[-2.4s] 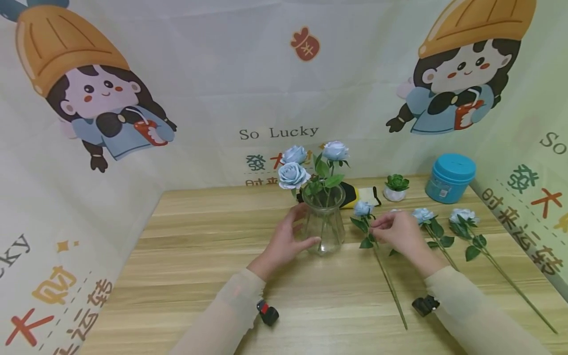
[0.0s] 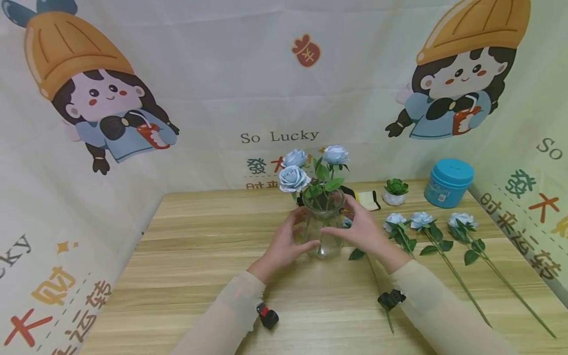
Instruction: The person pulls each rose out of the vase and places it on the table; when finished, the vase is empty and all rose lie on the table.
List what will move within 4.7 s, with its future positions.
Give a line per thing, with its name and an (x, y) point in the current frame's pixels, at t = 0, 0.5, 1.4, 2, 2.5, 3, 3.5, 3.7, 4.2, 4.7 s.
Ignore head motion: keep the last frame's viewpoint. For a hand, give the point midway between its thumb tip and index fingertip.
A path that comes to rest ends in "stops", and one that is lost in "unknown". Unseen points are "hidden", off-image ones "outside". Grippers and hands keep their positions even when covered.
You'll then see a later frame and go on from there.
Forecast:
light blue rose with bare stem: (304, 201) (304, 201) (303, 201) (305, 202) (302, 195) (287, 181) (259, 172) (256, 181) (258, 220) (269, 241)
left hand: (305, 220) (300, 216) (292, 194) (293, 191) (287, 181) (270, 167) (249, 163) (247, 171) (249, 198) (260, 213)

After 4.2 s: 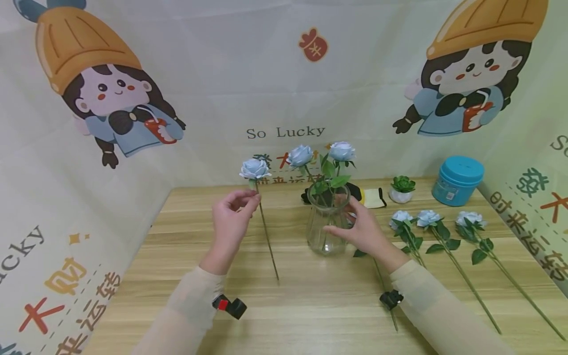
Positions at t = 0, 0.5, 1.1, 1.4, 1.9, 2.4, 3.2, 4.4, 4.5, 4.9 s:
light blue rose with bare stem: (263, 216) (274, 236) (277, 247) (276, 251) stops
light blue rose with leaves: (317, 188) (317, 188) (317, 188) (317, 188) (317, 188) (317, 188) (317, 188) (317, 187) (316, 184) (310, 174)
left hand: (254, 193) (265, 209) (271, 219) (273, 224) (275, 227) (272, 222) (296, 184) (304, 176) (303, 174) (295, 164)

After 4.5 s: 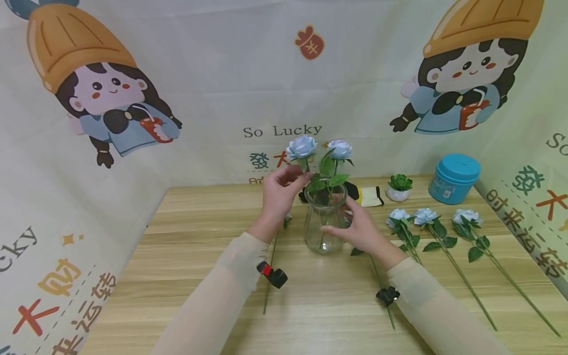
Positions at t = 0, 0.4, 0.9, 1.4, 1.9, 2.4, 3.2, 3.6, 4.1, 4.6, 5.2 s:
light blue rose with leaves: (313, 182) (306, 173) (287, 153) (267, 150) (257, 170) (241, 206) (238, 237) (244, 247) (245, 249) (245, 249) (257, 211)
left hand: (300, 173) (292, 163) (270, 145) (251, 143) (244, 163) (239, 188) (238, 212) (243, 218) (247, 222) (246, 223) (247, 211)

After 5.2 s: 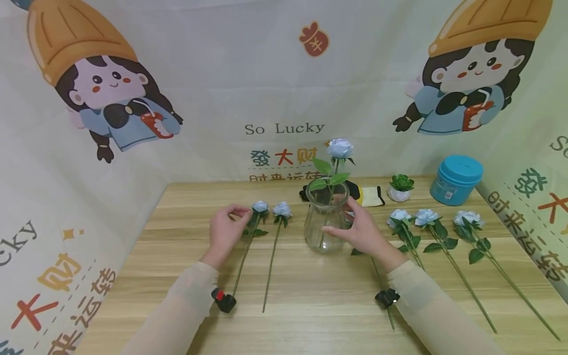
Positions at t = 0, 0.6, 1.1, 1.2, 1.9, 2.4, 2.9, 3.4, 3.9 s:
light blue rose with leaves: (335, 179) (335, 179) (335, 179) (335, 179) (335, 179) (345, 191) (345, 193) (343, 195) (340, 194)
left hand: (247, 209) (285, 185) (303, 173) (306, 173) (318, 174) (332, 180) (335, 181) (333, 182) (328, 180)

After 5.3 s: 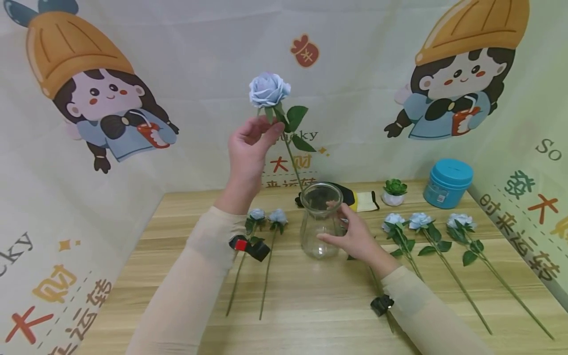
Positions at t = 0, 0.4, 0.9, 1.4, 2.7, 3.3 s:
light blue rose with leaves: (286, 141) (275, 138) (266, 162) (246, 193) (205, 248) (205, 255)
left hand: (272, 128) (263, 126) (259, 149) (244, 177) (209, 223) (210, 229)

